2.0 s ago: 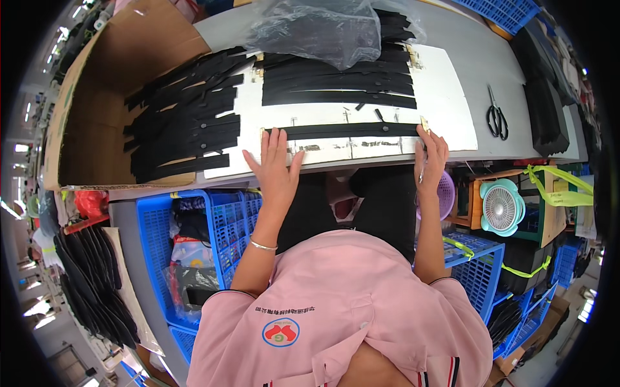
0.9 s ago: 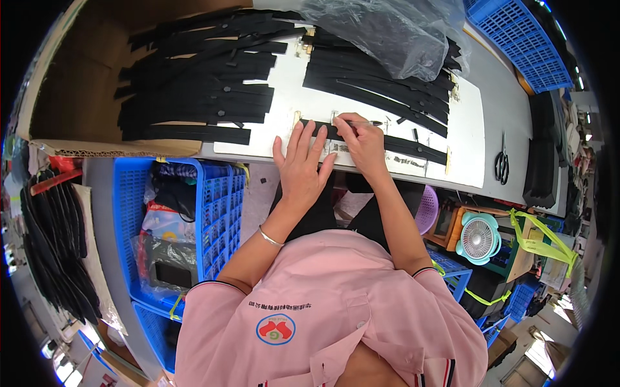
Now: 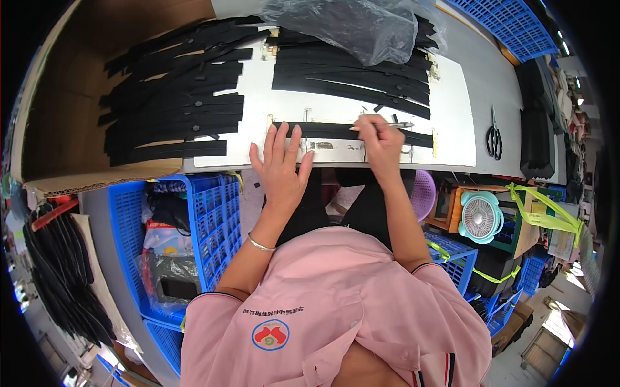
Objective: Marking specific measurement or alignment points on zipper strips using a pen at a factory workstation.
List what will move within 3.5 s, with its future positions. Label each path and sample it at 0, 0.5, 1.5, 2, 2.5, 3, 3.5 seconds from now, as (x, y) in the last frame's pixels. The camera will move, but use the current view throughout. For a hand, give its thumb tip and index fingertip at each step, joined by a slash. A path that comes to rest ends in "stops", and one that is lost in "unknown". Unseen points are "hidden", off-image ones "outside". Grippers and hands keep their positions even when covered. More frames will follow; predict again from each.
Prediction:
clear marking pen: (386, 126) (389, 122) (406, 130) (431, 132) (426, 134) (430, 137) (441, 140)
black zipper strip: (353, 132) (355, 132) (357, 133) (354, 135) (354, 133) (350, 132) (354, 76)
left hand: (309, 155)/(297, 130) (308, 155)/(296, 128) (350, 140)/(350, 133) (389, 140)/(392, 134) (399, 143)/(400, 136) (385, 141)/(401, 130) (382, 83)/(392, 71)
right hand: (359, 120)/(355, 122) (368, 118)/(367, 121) (380, 132)/(374, 137) (414, 124)/(409, 127) (412, 126)/(410, 128) (415, 133)/(410, 138) (423, 130)/(417, 134)

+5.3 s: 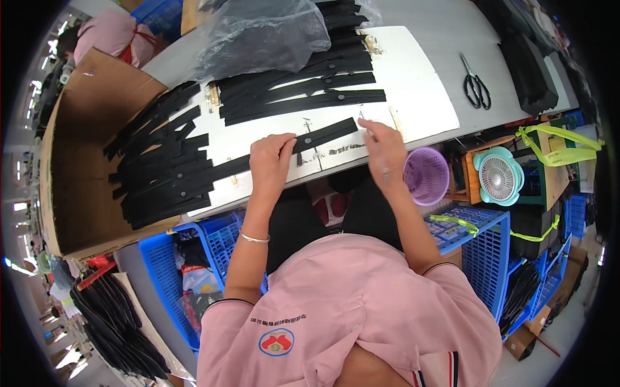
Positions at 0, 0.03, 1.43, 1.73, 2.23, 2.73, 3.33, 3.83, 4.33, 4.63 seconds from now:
clear marking pen: (381, 160) (371, 159) (324, 139) (291, 139) (289, 144) (295, 146) (341, 124) (339, 128) (370, 126) (395, 114)
black zipper strip: (281, 150) (280, 150) (314, 146) stops
left hand: (292, 142)/(291, 138) (296, 141)/(296, 137) (277, 180)/(257, 160) (279, 179)/(259, 159) unknown
right hand: (365, 132)/(368, 117) (359, 138)/(361, 124) (297, 141)/(291, 138) (270, 150)/(272, 147) (270, 152)/(274, 152) (274, 157)/(279, 160) (320, 127)/(323, 131) (320, 135)/(323, 138) (347, 130)/(343, 138) (375, 113)/(372, 120)

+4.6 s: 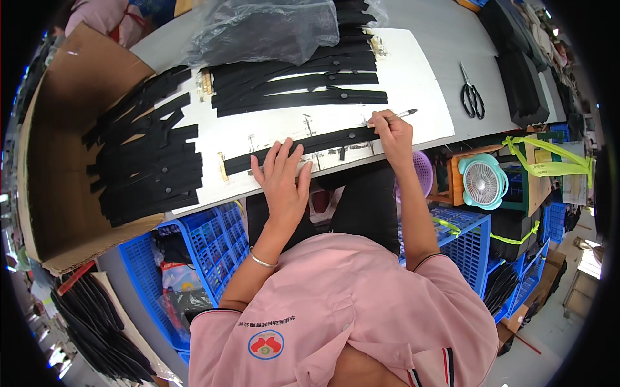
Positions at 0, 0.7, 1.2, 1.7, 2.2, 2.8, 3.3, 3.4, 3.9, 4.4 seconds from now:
clear marking pen: (393, 117) (387, 121) (391, 125) (407, 123) (406, 122) (395, 117) (377, 125) (371, 128) (383, 158) (395, 162)
black zipper strip: (305, 146) (305, 146) (304, 146) (298, 106) (298, 106) (294, 103) (302, 104) stops
black zipper strip: hidden hidden hidden hidden hidden hidden hidden hidden (262, 150) (308, 136)
left hand: (308, 167)/(302, 148) (358, 139)/(357, 133) (354, 145)/(352, 128) (335, 113)/(324, 93) (172, 165)/(150, 162) (184, 147)/(176, 148) (190, 151)/(182, 143) (177, 147)/(173, 143) (309, 138)/(306, 135) (301, 156)/(299, 139)
right hand: (373, 114)/(370, 120) (368, 121)/(368, 125) (372, 127)/(370, 133) (385, 116)/(378, 120) (383, 114)/(377, 118) (375, 109)/(371, 103) (366, 110)/(365, 94) (363, 111)/(362, 95) (370, 131)/(375, 117) (385, 141)/(390, 121)

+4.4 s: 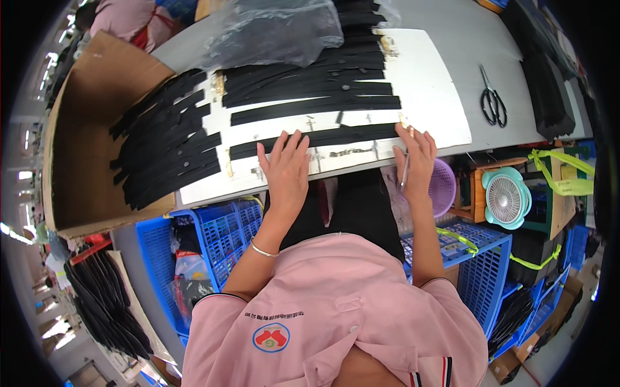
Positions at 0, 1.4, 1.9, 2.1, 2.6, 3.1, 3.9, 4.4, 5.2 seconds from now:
clear marking pen: (405, 169) (289, 136) (289, 140) (284, 143) (349, 122) (348, 126) (406, 117) (400, 120) (389, 122)
right hand: (395, 147)/(400, 126) (268, 144)/(272, 142) (270, 151)/(274, 151) (268, 154)/(273, 154) (325, 123)/(327, 127) (324, 126)/(326, 130) (384, 117)/(377, 121) (379, 115)/(376, 121) (372, 125)/(374, 130)

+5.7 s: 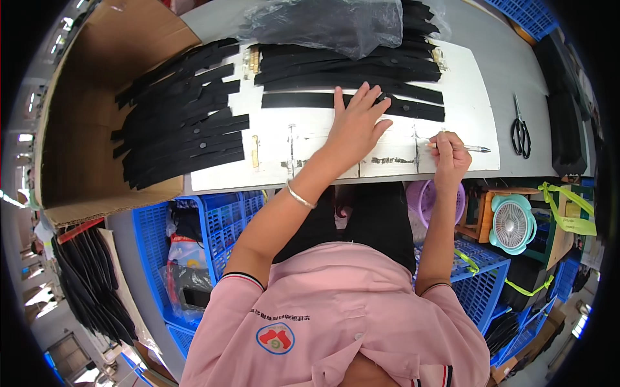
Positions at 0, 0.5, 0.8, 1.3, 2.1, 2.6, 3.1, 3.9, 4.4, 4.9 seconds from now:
clear marking pen: (461, 147) (458, 145) (455, 144) (459, 152) (437, 189) (433, 183) (331, 131) (323, 139) (393, 134) (388, 133)
black zipper strip: hidden hidden hidden (199, 133) (350, 145) (350, 146) (355, 144) (355, 144) (352, 146) (348, 147)
left hand: (387, 125)/(385, 102) (214, 135)/(207, 122) (210, 129)/(204, 120) (230, 119)/(227, 118) (324, 169)/(323, 145) (299, 174)/(285, 149) (302, 172)/(289, 147) (305, 172)/(290, 148) (302, 173)/(288, 149) (344, 168)/(337, 144)
right hand: (439, 135)/(432, 137) (437, 133)/(432, 135) (432, 131)/(426, 133) (437, 128)/(433, 122) (430, 164)/(436, 151) (418, 152)/(419, 136) (303, 137)/(306, 133) (300, 147)/(303, 146) (370, 129)/(369, 132) (364, 130)/(367, 135)

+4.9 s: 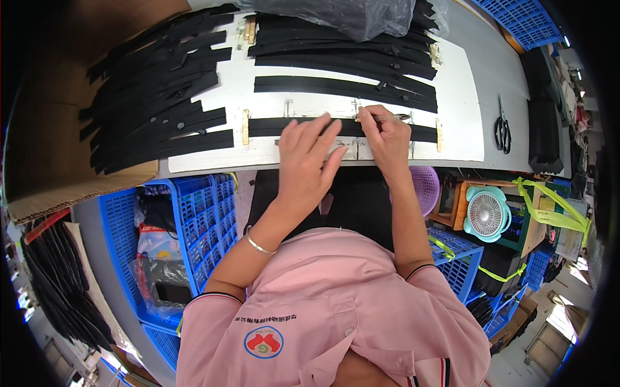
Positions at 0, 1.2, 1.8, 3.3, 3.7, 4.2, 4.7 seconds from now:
clear marking pen: (384, 117) (436, 124) (429, 128) (452, 136) (420, 168) (426, 172) (441, 169)
black zipper strip: (343, 128) (339, 128) (338, 129) (346, 95) stops
black zipper strip: hidden hidden hidden (155, 135) (282, 123) (344, 124) (346, 129)
left hand: (339, 149)/(335, 124) (366, 141)/(366, 129) unknown
right hand: (360, 112)/(361, 117) (418, 115)/(412, 117) (413, 121)/(409, 126) (433, 116)/(426, 110) (409, 133)/(411, 117) (422, 152)/(429, 135) (437, 144)/(440, 128)

